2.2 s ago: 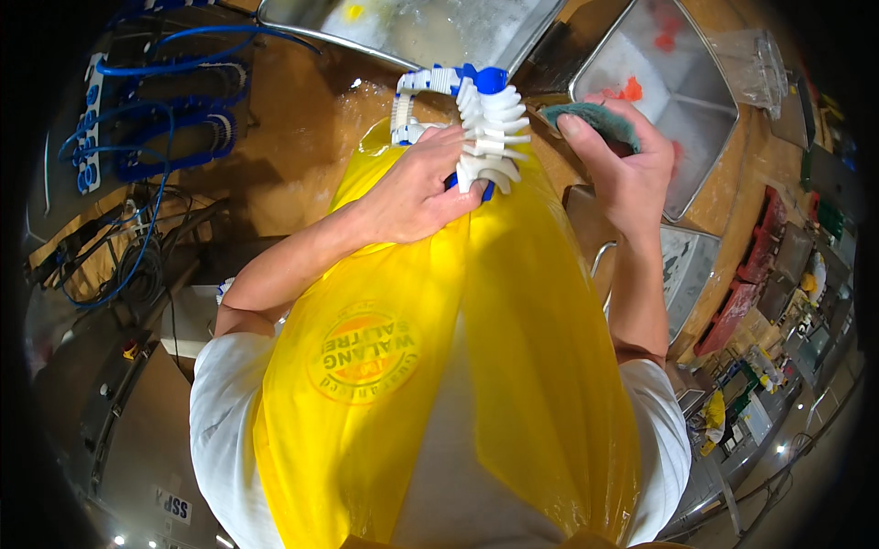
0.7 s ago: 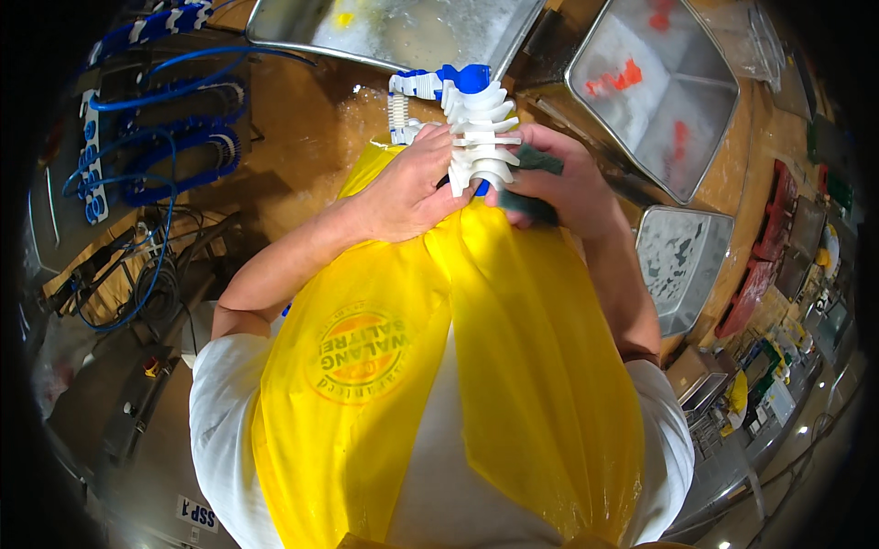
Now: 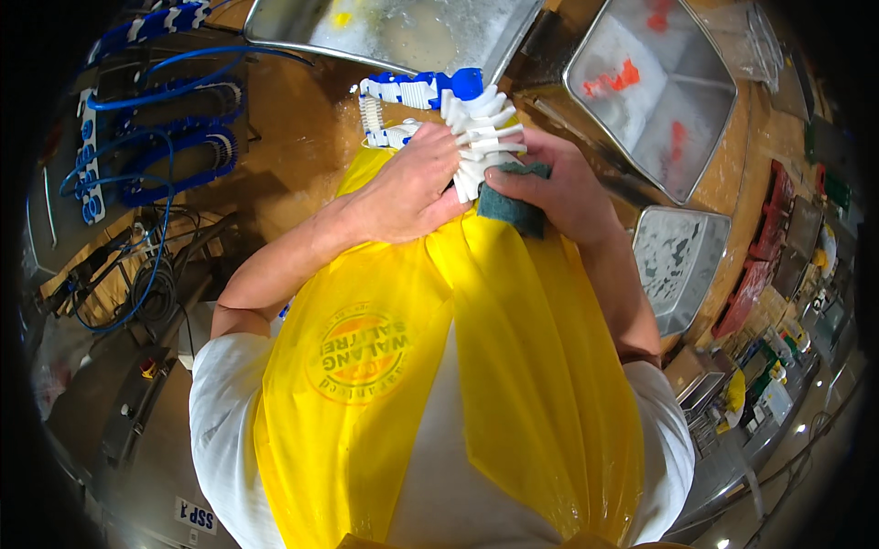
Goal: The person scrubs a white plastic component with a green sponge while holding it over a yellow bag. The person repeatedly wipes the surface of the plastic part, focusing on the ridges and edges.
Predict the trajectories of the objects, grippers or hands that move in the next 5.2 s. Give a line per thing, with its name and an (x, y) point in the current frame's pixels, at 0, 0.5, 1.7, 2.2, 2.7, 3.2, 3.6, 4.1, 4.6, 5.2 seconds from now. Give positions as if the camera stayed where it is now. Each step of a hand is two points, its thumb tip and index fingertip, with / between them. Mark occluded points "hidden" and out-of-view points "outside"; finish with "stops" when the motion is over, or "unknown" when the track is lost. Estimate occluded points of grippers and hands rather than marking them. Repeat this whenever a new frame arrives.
green scouring sponge: (512, 199) (514, 183) (486, 193) (509, 200) (525, 186) (544, 177) (500, 196) (539, 202) (515, 186) (498, 189)
left hand: (475, 197)/(504, 148) (463, 187)/(496, 158) (483, 215)/(510, 161) (479, 199)/(506, 155) (475, 196)/(502, 164) (475, 202)/(501, 170) (481, 205)/(503, 173) (471, 201)/(493, 170) (475, 196)/(499, 156) (469, 182)/(496, 150)
right hand: (487, 181)/(482, 158) (496, 163)/(502, 162) (482, 182)/(511, 151) (493, 184)/(508, 150) (519, 179)/(521, 156) (528, 165)/(537, 157) (495, 202)/(496, 180) (507, 208)/(506, 183) (509, 187)/(501, 171) (477, 193)/(474, 158)

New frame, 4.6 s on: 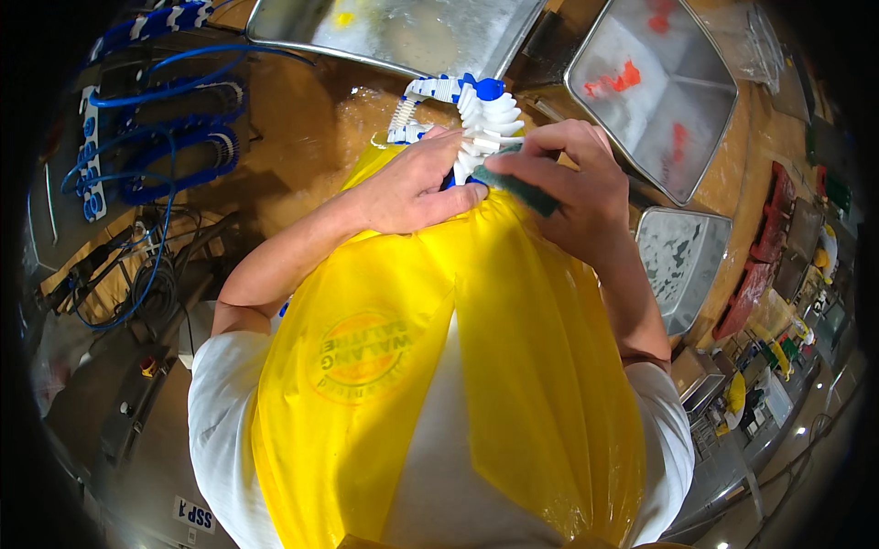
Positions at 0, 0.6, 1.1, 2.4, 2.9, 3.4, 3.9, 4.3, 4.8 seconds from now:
green scouring sponge: (519, 187) (502, 189) (536, 142) (556, 152) (541, 135) (522, 179) (527, 178) (481, 182) (534, 181)
left hand: (479, 196)/(503, 157) (473, 183)/(500, 151) (473, 176)/(493, 160) (471, 166)/(501, 161) (465, 176)/(494, 159) (468, 175)/(510, 140) (473, 183)/(511, 135) (479, 198)/(503, 163) (464, 177)/(500, 144)
right hand: (513, 187)/(505, 171) (481, 193)/(478, 157) (504, 157)/(508, 139) (527, 157)/(524, 132) (517, 139)/(518, 128) (502, 163)/(501, 151) (528, 181)/(524, 152) (489, 193)/(472, 155) (519, 194)/(520, 157)

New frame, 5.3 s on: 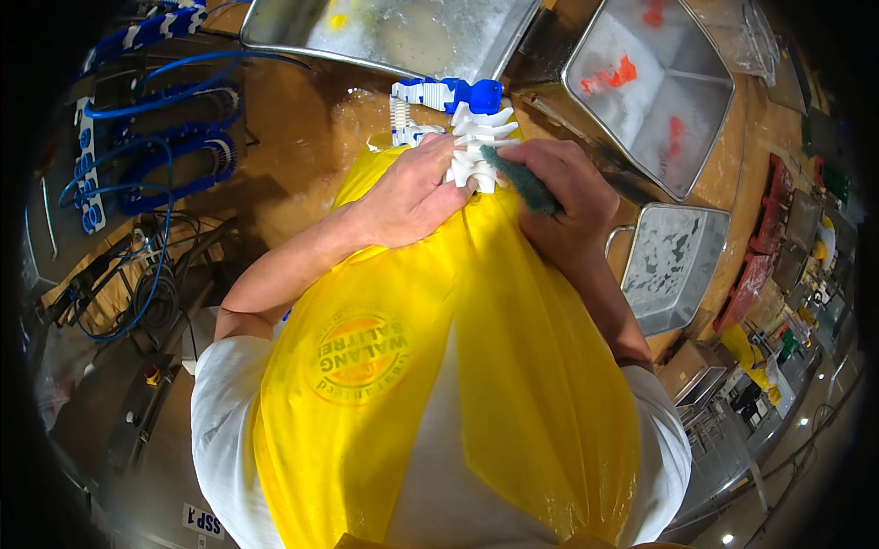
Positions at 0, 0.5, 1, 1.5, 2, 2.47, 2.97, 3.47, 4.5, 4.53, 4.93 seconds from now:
white and blue ridged plastic chain loop: (470, 124) (469, 118) (477, 122) (488, 130) (472, 129) (480, 132) (481, 132) (480, 137) (476, 124) stops
green scouring sponge: (523, 181) (566, 183) (572, 173) (540, 152) (525, 134) (555, 153) (559, 186) (513, 177) (496, 172) (501, 171) (528, 134)
left hand: (459, 184)/(492, 155) (458, 175)/(494, 142) (478, 177)/(496, 163) (487, 187)/(493, 182) (491, 190)/(502, 186) (474, 171)/(504, 169) (470, 184)/(501, 160) (473, 188)/(499, 181) (470, 152)/(496, 150) (471, 155)/(499, 151) (471, 155)/(497, 160)
right hand: (529, 191)/(510, 153) (529, 194)/(530, 187) (537, 172)/(543, 157) (514, 163)/(518, 146) (502, 128)/(507, 122) (530, 159)/(533, 143) (543, 180)/(548, 162) (521, 183)/(509, 155) (505, 178)/(497, 160) (510, 181)/(504, 164) (523, 150)/(527, 132)

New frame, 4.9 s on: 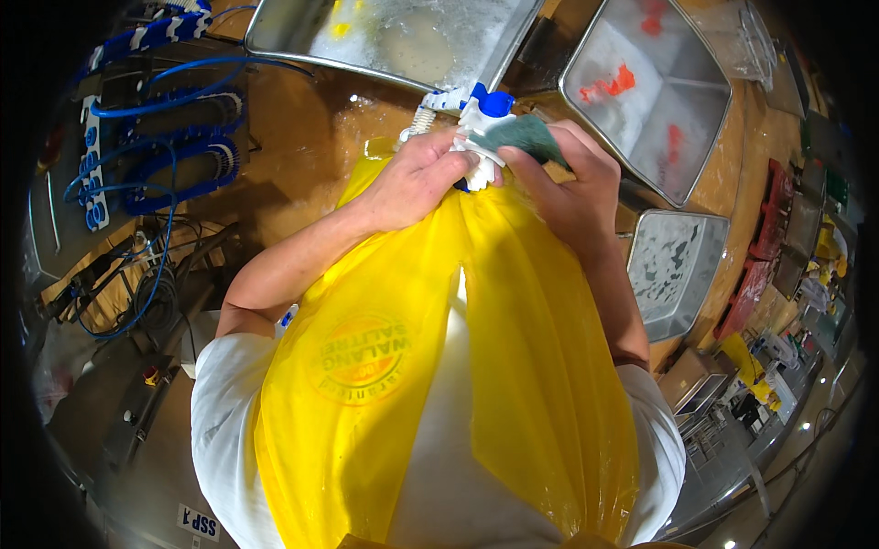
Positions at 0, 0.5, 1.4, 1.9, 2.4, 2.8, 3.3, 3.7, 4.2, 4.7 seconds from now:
green scouring sponge: (522, 139) (535, 157) (549, 108) (522, 117) (530, 121) (526, 127) (540, 126) (562, 143) (550, 149) (541, 170)
left hand: (467, 160)/(493, 165) (468, 151)/(492, 170) (472, 169)/(499, 177) (479, 176)/(497, 179) (481, 179)/(497, 178) (477, 189)/(484, 188) (460, 179)/(500, 175) (457, 169)/(496, 151) (473, 176)/(499, 139) (476, 189)/(504, 157)
right hand: (517, 154)/(521, 136) (525, 160)/(520, 144) (531, 126)/(530, 122) (505, 138)/(510, 123) (507, 141)/(511, 117) (498, 147)/(506, 132) (516, 141)/(517, 134) (541, 138)/(531, 134) (523, 158)/(516, 148) (511, 177)/(512, 168)

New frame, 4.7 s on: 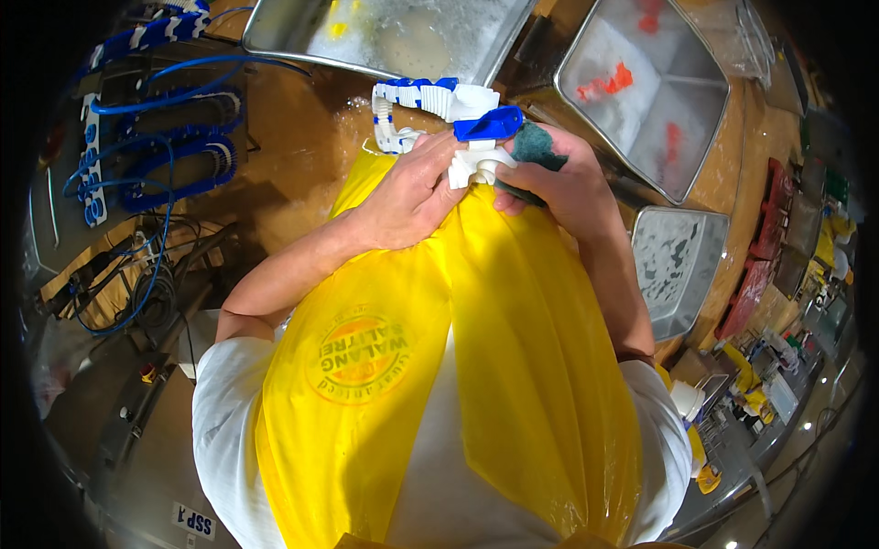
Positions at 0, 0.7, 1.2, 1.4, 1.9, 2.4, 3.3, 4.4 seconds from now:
white and blue ridged plastic chain loop: (470, 126) (473, 128) (476, 126) (481, 125) (485, 118) (459, 119) (451, 110) (448, 109)
green scouring sponge: (530, 158) (521, 163) (525, 172) (521, 170) (475, 172) (562, 160) (507, 155) (490, 163)
left hand: (464, 179)/(493, 147) (473, 182)/(496, 148) (477, 185)/(498, 154) (474, 186)/(498, 158) (465, 181)/(499, 158) (451, 173)/(481, 131) (449, 154)/(469, 115) (452, 157)/(468, 114)
right hand: (500, 165)/(501, 157) (499, 172)/(501, 160) (500, 180)/(500, 169) (493, 181)/(495, 168) (460, 182)/(468, 158) (549, 160)/(535, 147) (486, 156)/(486, 155) (472, 153)/(477, 162)

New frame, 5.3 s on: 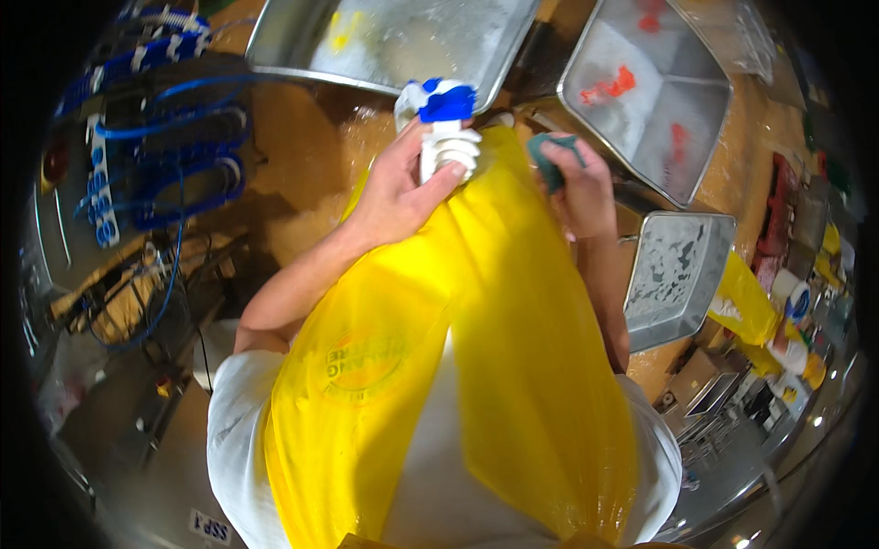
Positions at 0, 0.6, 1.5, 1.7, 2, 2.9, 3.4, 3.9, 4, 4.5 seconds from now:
white and blue ridged plastic chain loop: (444, 124) (515, 111) (532, 30) (493, 28) (447, 53) (439, 119) (444, 124) (435, 124) (440, 128) (447, 136)
green scouring sponge: (552, 158) (572, 178) (635, 168) (620, 163) (513, 133) (523, 122) (521, 132) (500, 125) (503, 136) (566, 92)
left hand: (456, 172)/(457, 129) (512, 138)/(530, 81) (554, 77)/(568, 47) (538, 90)/(546, 48) (486, 116)/(493, 54) (473, 172)/(494, 152) (460, 137)/(485, 156) (481, 158)/(490, 183) (482, 158)/(491, 185) (460, 143)/(489, 163)
right hand: (541, 154)/(538, 142) (565, 167)/(563, 160) (637, 162)/(629, 140) (622, 150)/(606, 123) (503, 110)/(486, 106) (498, 126)/(505, 117) (512, 132)/(510, 110) (492, 126)/(496, 113) (495, 128)/(495, 116) (553, 91)/(545, 84)

